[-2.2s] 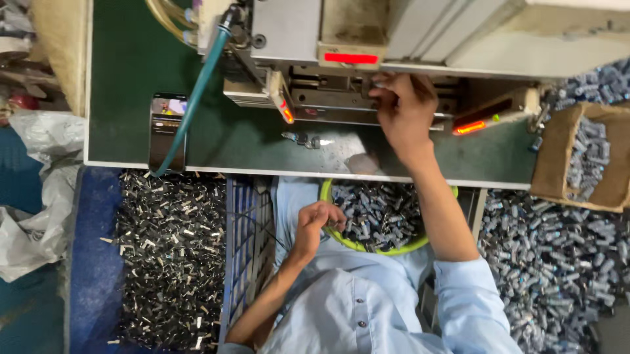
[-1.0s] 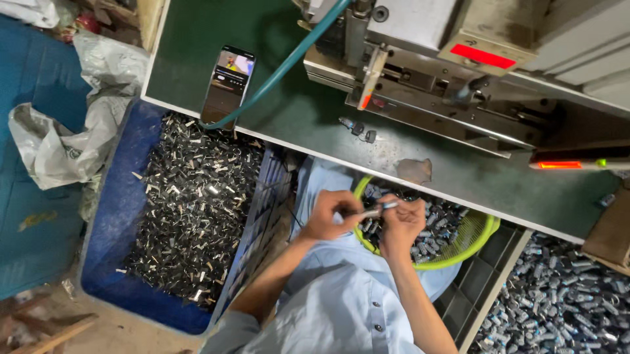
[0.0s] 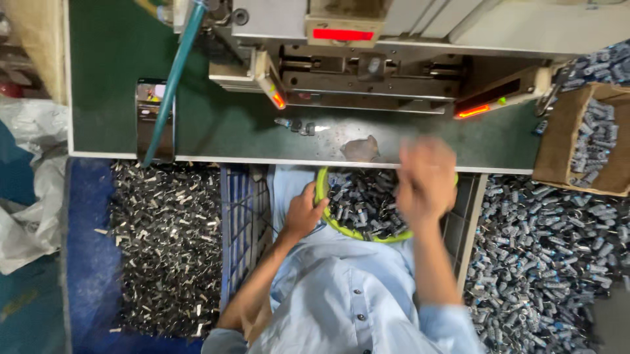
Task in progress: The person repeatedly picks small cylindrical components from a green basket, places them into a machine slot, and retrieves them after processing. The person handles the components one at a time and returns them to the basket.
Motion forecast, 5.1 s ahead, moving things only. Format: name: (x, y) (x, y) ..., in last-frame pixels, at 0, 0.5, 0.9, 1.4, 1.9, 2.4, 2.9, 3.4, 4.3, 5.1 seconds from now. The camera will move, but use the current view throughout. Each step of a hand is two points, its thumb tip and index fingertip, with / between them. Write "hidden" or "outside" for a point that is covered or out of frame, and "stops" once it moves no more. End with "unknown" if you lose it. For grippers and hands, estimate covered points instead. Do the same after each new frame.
green plastic basket: (376, 201) (368, 203) (360, 204) (355, 207) stops
small grey lock cylinder: hidden hidden hidden hidden hidden (356, 196) (347, 198) (387, 187) (363, 210) (373, 157)
small grey lock cylinder: hidden hidden hidden hidden hidden hidden hidden hidden (343, 171) (304, 161)
left hand: (334, 191)/(325, 169) (312, 177)/(314, 161) (309, 193)/(309, 181) (368, 198)/(371, 183) (348, 208)/(358, 201) (342, 203)/(343, 196) (330, 221)/(338, 202) (323, 206)/(329, 194) (360, 205)/(361, 198) (342, 200)/(332, 179)
right hand: (400, 160)/(403, 152) (414, 205)/(428, 197) (411, 209)/(448, 203) (371, 206)/(375, 197) (369, 201)/(367, 183) (357, 197)/(363, 187) (339, 205)/(358, 202) (386, 187)/(385, 178) (367, 199)/(369, 206) (369, 163)/(387, 152)

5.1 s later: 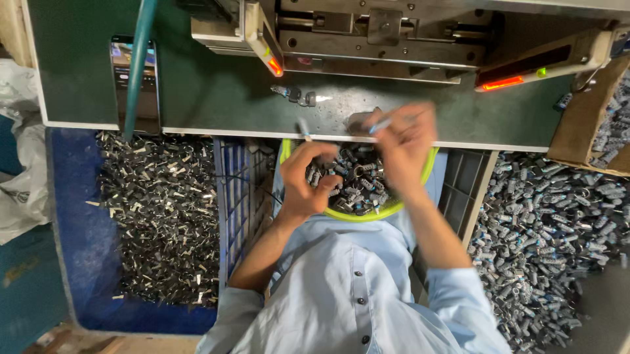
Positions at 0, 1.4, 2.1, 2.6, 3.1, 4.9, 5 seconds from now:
small grey lock cylinder: (379, 125) (385, 28) hidden hidden hidden hidden hidden
small grey lock cylinder: (303, 129) (351, 178) (347, 173) (376, 156) (372, 161) hidden (383, 29)
left hand: (344, 172)/(334, 150) (341, 197)/(341, 183) (346, 180)/(328, 184) (268, 200)/(272, 203) (353, 179)/(348, 163) (353, 174)/(353, 165) (345, 175)/(345, 164)
right hand: (374, 131)/(395, 120) (345, 180)/(364, 173) (342, 177)/(359, 170) (368, 167)/(376, 154) (369, 167)/(379, 150) unknown

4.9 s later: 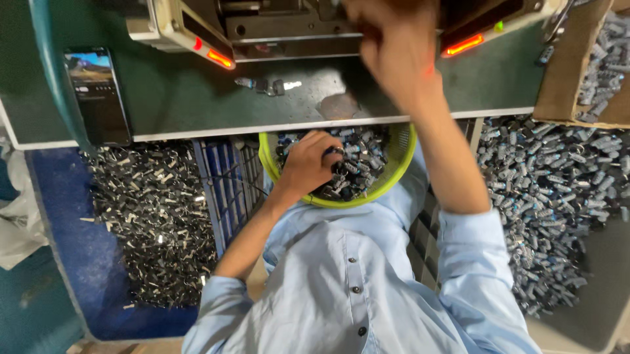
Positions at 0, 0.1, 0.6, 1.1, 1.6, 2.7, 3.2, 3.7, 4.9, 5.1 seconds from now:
small grey lock cylinder: hidden hidden (341, 159) (350, 148) outside hidden hidden hidden hidden hidden
small grey lock cylinder: hidden hidden hidden (312, 176) (291, 169) (332, 152) hidden hidden hidden hidden
left hand: (337, 159)/(336, 149) (329, 160)/(327, 149) (327, 166)/(325, 158) (303, 174)/(309, 171) (294, 163)/(300, 164) (319, 161)/(315, 154) (319, 164)/(319, 155) (334, 155)/(330, 153) (321, 158)/(317, 150) (318, 168)/(322, 160)

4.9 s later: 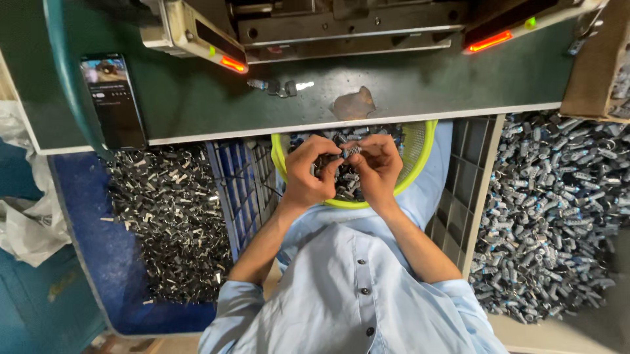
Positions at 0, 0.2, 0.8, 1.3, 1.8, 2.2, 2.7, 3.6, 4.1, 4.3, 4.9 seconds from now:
small grey lock cylinder: (351, 151) (351, 152) (353, 8) outside outside hidden hidden hidden hidden hidden hidden
small grey lock cylinder: hidden hidden hidden hidden hidden hidden (349, 154) (375, 114) (386, 125) (391, 129) (352, 156)
left hand: (337, 157)/(334, 150) (334, 168)/(339, 160) (335, 166)/(335, 162) (371, 133)/(374, 133) (359, 163)/(369, 155) (351, 176)/(344, 163) (325, 165)/(333, 158) (315, 174)/(332, 143) (308, 144)/(320, 139) (320, 154)/(328, 142) (340, 160)/(335, 147)
right hand: (351, 153)/(360, 143) (351, 151)/(364, 143) (373, 5)/(361, 0) (386, 83)/(384, 73) (377, 159)/(384, 152) (354, 177)/(349, 168) (351, 156)/(361, 145) (378, 112)/(389, 114) (383, 134)/(389, 120) (388, 140)/(394, 122) (352, 166)/(357, 149)

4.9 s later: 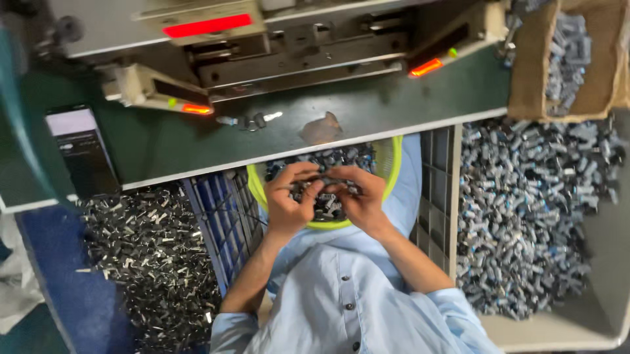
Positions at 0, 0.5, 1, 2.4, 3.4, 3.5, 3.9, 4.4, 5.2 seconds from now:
small grey lock cylinder: (327, 177) (330, 175) (307, 195) hidden hidden hidden hidden hidden hidden
small grey lock cylinder: hidden hidden hidden hidden (343, 171) (347, 165) (311, 43) (313, 28) hidden
left hand: (317, 182)/(310, 170) (322, 188)/(316, 184) (307, 207)/(286, 221) (336, 191)/(335, 168) (317, 206)/(322, 200) (308, 207)/(311, 200) (295, 189)/(303, 192) (296, 177)/(291, 170) (287, 182)/(289, 182)
right hand: (329, 186)/(330, 170) (333, 178)/(344, 169) (311, 192)/(322, 183) (350, 182)/(349, 173) (342, 172)/(350, 164) (344, 165)/(350, 157) (330, 41)/(324, 36) (310, 165)/(315, 141) (309, 171)/(303, 165)

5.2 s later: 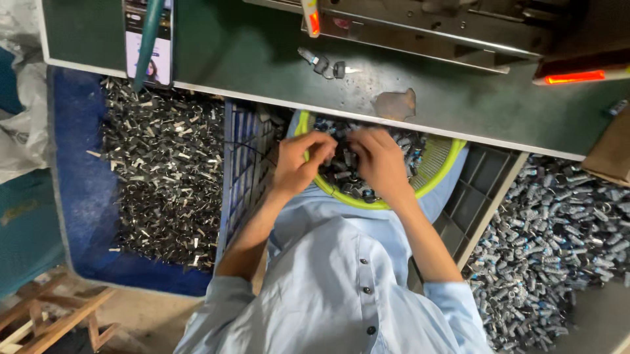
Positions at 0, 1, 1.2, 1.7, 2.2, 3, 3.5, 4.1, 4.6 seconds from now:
small grey lock cylinder: hidden (381, 162) (409, 135) outside outside outside hidden hidden hidden
small grey lock cylinder: hidden hidden hidden hidden hidden (369, 153) (425, 86) outside outside
left hand: (332, 148)/(334, 149) (360, 188)/(364, 180) (346, 157)/(347, 151) (341, 155)/(343, 171) (354, 155)/(351, 168) (357, 159)/(361, 154) (232, 158)/(274, 156) (328, 144)/(328, 140) (341, 154)/(358, 148)
right hand: (356, 146)/(354, 137) (380, 162)/(389, 156) (404, 144)/(430, 136) (474, 10)/outside (472, 25)/(460, 16) (370, 156)/(381, 150) (429, 87)/(454, 88) (417, 118)/(402, 125) (367, 163)/(367, 150)

